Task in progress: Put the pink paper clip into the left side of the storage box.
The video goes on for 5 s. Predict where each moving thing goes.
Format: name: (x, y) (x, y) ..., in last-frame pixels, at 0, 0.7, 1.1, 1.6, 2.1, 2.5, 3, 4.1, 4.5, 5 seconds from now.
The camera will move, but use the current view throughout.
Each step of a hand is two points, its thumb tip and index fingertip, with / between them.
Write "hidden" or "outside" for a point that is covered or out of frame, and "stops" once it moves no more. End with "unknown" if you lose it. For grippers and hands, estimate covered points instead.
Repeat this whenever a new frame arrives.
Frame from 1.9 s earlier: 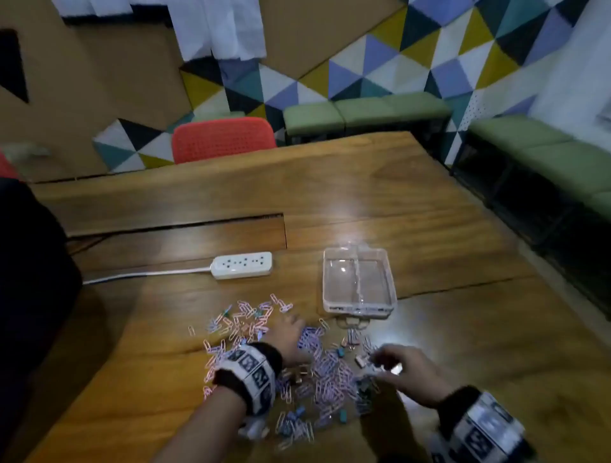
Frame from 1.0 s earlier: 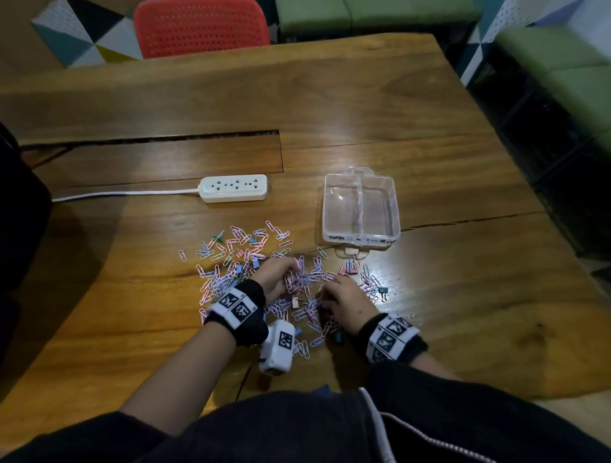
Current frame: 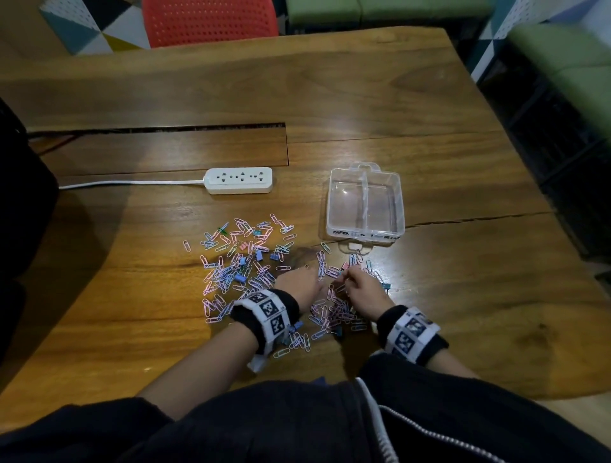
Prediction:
teal binder clip: (386, 286) (386, 286) (386, 286) (386, 286) (386, 286) (386, 286) hidden hidden (393, 297) hidden
left hand: (324, 276)/(311, 275) (320, 289)/(316, 307) (356, 296)/(339, 292) (349, 303)/(340, 290) (335, 238)/(334, 253) (351, 201)/(358, 201) (323, 246)/(336, 238) (337, 265)/(341, 269) (362, 272)/(348, 265) (347, 287)/(331, 269)
right hand: (346, 279)/(338, 284) (333, 289)/(338, 296) (367, 296)/(373, 290) (356, 324)/(369, 321) (362, 329)/(357, 307) (361, 246)/(365, 251) (353, 212)/(343, 203) (389, 270)/(381, 260) (397, 274)/(392, 278) (374, 297)/(377, 294)

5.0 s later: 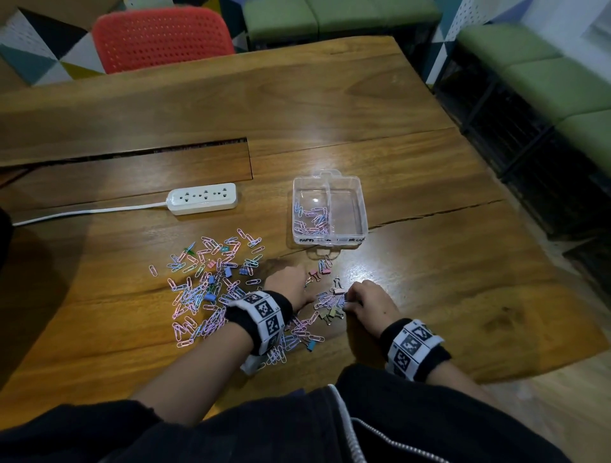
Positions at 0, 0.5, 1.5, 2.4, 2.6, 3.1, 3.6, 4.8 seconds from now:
left hand: (317, 294)/(301, 277) (334, 300)/(328, 284) (323, 276)/(322, 291) (333, 286)/(328, 282) (327, 277)/(325, 290) (343, 288)/(331, 290) (333, 292)/(325, 289) (295, 276)/(299, 287)
right hand: (344, 300)/(347, 297) (354, 298)/(355, 302) (349, 309)/(352, 302) (363, 307)/(355, 299) (360, 310)/(357, 305) (358, 270)/(352, 275) (344, 288)/(352, 287) (339, 274)/(344, 279)

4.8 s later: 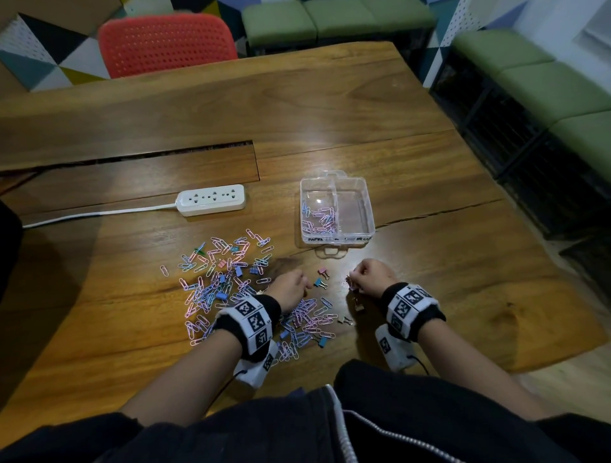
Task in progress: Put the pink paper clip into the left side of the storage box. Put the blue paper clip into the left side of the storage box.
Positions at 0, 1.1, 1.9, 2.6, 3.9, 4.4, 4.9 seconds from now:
left hand: (306, 274)/(309, 285) (298, 291)/(291, 283) (317, 316)/(304, 298) (293, 225)/(292, 231) (318, 320)/(325, 319) (314, 291)/(317, 298) (326, 320)/(321, 311)
right hand: (348, 272)/(353, 276) (349, 305)/(341, 309) (325, 314)/(330, 316) (318, 203)/(314, 205) (346, 327)/(342, 321) (353, 326)/(347, 315) (350, 325)/(341, 319)

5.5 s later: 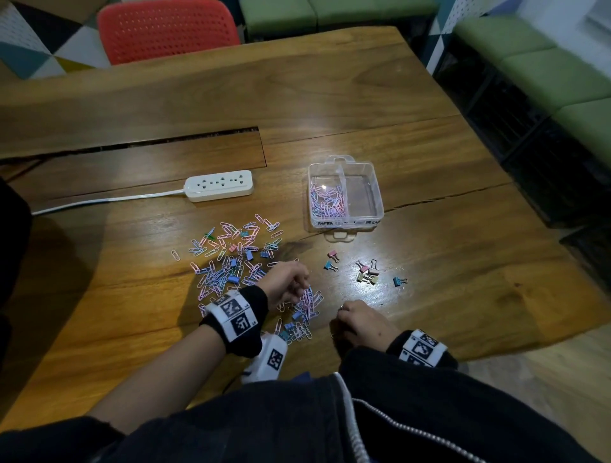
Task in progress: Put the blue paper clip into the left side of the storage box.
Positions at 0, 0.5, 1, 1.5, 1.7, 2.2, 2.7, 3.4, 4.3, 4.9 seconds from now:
bunch of pink and blue paper clips: hidden hidden hidden hidden hidden (293, 267) hidden hidden hidden (266, 272)
left hand: (306, 278)/(308, 275) (318, 297)/(310, 280) (301, 265)/(310, 276) (310, 297)/(308, 281) (314, 289)/(305, 284) (299, 258)/(297, 261) (310, 292)/(305, 280) (304, 268)/(299, 279) (301, 270)/(293, 266) (273, 256)/(274, 262)
right hand: (341, 327)/(335, 318) (341, 316)/(330, 311) (342, 278)/(341, 283) (319, 296)/(320, 280) (321, 291)/(321, 288) (335, 273)/(338, 279) (330, 269)/(336, 278) (331, 282)/(335, 283) (298, 288)/(320, 276) (320, 278)/(324, 282)

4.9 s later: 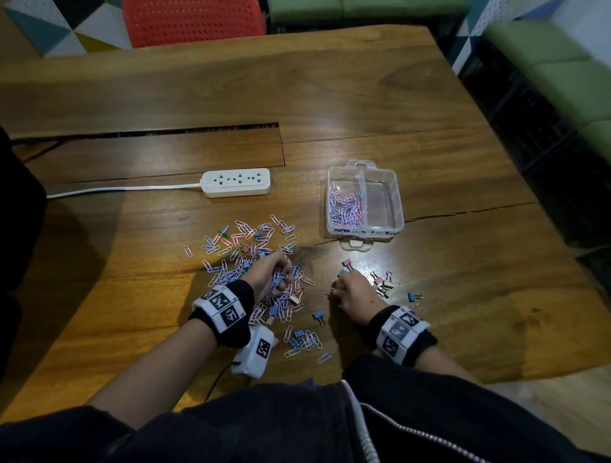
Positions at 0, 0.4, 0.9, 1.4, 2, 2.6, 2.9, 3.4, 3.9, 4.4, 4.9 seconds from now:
bunch of pink and blue paper clips: (280, 278) (286, 275) (294, 272) (302, 269) (346, 205) hidden hidden hidden hidden hidden hidden
blue binder clip: (318, 316) (318, 316) (318, 316) (318, 316) (318, 316) (318, 316) (318, 316) (318, 316) (330, 305) stops
pale pink binder clip: (294, 299) (294, 299) (294, 299) (294, 299) (294, 299) (294, 299) (299, 313) (327, 303) (325, 307) stops
left hand: (288, 261)/(289, 269) (307, 255)/(292, 256) (312, 280)/(304, 275) (311, 258)/(310, 261) (353, 169)/(354, 184) (325, 227)/(330, 227) (298, 318)/(308, 297) (321, 307)/(329, 291) (322, 321)/(329, 306) (323, 337)/(325, 333) (293, 304)/(296, 305)
right hand: (333, 287)/(337, 292) (353, 282)/(343, 275) (319, 368)/(314, 334) (325, 335)/(316, 316) (357, 246)/(363, 259) (361, 200)/(353, 202) (337, 304)/(341, 297) (345, 314)/(347, 307) (340, 329)/(332, 321) (352, 320)/(348, 314) (362, 301)/(350, 294)

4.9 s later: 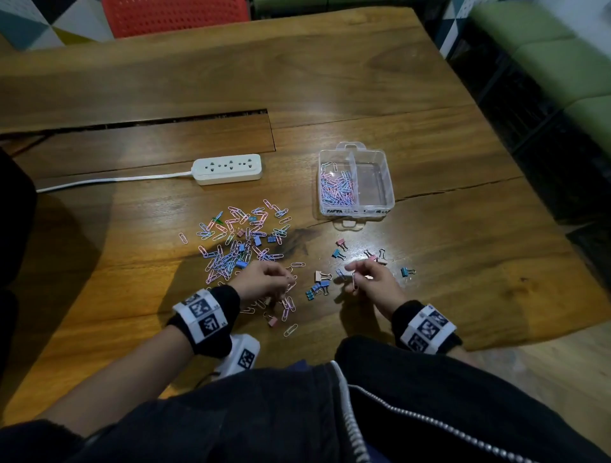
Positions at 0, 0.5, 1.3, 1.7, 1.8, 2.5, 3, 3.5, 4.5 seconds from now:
blue binder clip: (324, 284) (324, 284) (306, 300) (324, 289) (329, 286) (357, 269) stops
left hand: (290, 282)/(293, 282) (298, 333)/(291, 297) (290, 280)/(289, 269) (282, 256)/(280, 268) (269, 251)/(269, 259) (284, 279)/(249, 264) (284, 275)/(278, 278) (278, 257)/(265, 267) (273, 247)/(274, 254)
right hand: (357, 277)/(345, 271) (339, 275)/(343, 266) (314, 302)/(299, 304) (326, 265)/(328, 277) (312, 267)/(313, 275) (308, 276)/(301, 274) (298, 253)/(301, 255) (303, 279)/(304, 272) (297, 269)/(299, 265)

